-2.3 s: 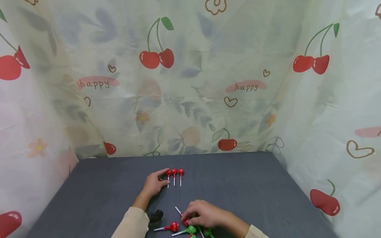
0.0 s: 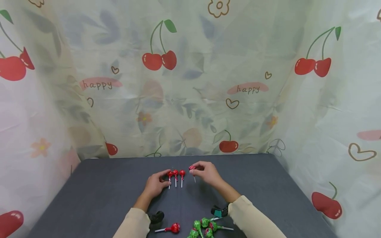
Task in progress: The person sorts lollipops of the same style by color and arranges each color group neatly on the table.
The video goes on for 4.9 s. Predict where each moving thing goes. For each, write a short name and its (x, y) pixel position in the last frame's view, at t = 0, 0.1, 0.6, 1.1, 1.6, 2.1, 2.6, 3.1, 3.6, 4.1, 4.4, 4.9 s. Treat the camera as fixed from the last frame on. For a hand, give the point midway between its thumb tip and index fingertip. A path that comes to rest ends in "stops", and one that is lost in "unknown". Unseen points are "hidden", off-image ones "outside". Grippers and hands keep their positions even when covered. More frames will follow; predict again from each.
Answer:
right hand: (190, 168) (191, 168) (192, 167) (191, 171) (188, 170) (188, 170) (189, 170) (189, 172) (189, 171) (186, 178) (182, 188) (175, 207)

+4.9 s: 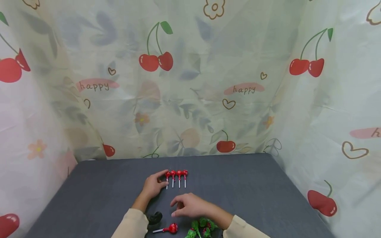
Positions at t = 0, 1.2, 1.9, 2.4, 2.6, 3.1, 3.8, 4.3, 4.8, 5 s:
red lollipop: (169, 229) (170, 228) (182, 211) (175, 217) (175, 217) (184, 207) (195, 185) (193, 177) (191, 175) (191, 175)
right hand: (173, 208) (173, 222) (182, 204) (177, 209) (178, 210) (184, 200) (195, 181) (193, 172) (191, 169) (191, 169)

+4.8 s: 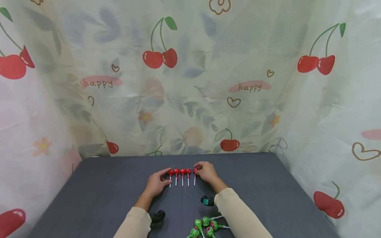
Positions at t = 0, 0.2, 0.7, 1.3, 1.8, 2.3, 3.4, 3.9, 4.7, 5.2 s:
left hand: (172, 173) (172, 173) (172, 173) (172, 173) (172, 172) (172, 172) (170, 182) (188, 201) (201, 218) (201, 216)
right hand: (195, 168) (194, 168) (193, 168) (194, 167) (195, 167) (196, 167) (200, 181) (203, 201) (204, 215) (204, 216)

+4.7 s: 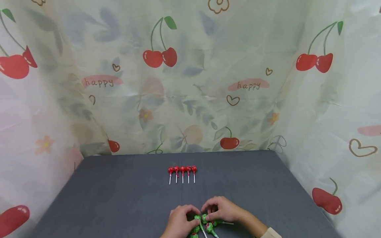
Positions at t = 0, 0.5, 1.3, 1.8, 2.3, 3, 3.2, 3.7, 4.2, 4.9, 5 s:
green lollipop: (199, 221) (199, 220) (173, 191) (169, 189) stops
green lollipop: (205, 218) (205, 217) (205, 218) (205, 218) (205, 218) (203, 208) (198, 198) (184, 186) (178, 188) stops
left hand: (201, 214) (201, 213) (176, 183) (172, 181) stops
right hand: (203, 211) (204, 212) (204, 213) (203, 214) (203, 215) (200, 206) (195, 196) (183, 180) (178, 181) stops

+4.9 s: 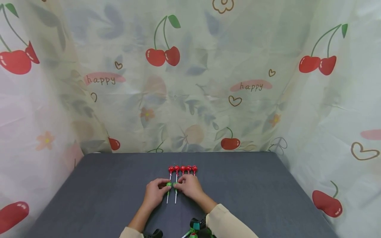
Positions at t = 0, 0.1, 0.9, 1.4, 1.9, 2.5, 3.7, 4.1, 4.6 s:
green lollipop: (192, 231) (192, 231) (192, 231) (192, 231) (192, 231) (192, 231) (189, 203) (187, 190) (185, 190)
right hand: (176, 182) (177, 182) (177, 182) (182, 182) (186, 201) (190, 218) (189, 194) (186, 184) (183, 183)

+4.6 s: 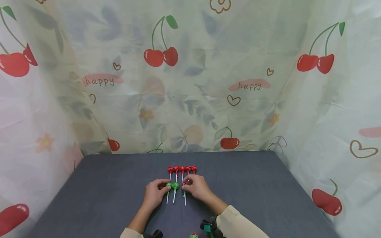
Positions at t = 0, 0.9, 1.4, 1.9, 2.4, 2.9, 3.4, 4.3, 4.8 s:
green lollipop: (194, 236) (194, 236) (194, 236) (194, 236) (194, 236) (194, 236) (194, 236) (194, 219) (193, 198)
right hand: (183, 183) (183, 183) (184, 182) (184, 181) (187, 193) (192, 215) (191, 230) (192, 214) (193, 191)

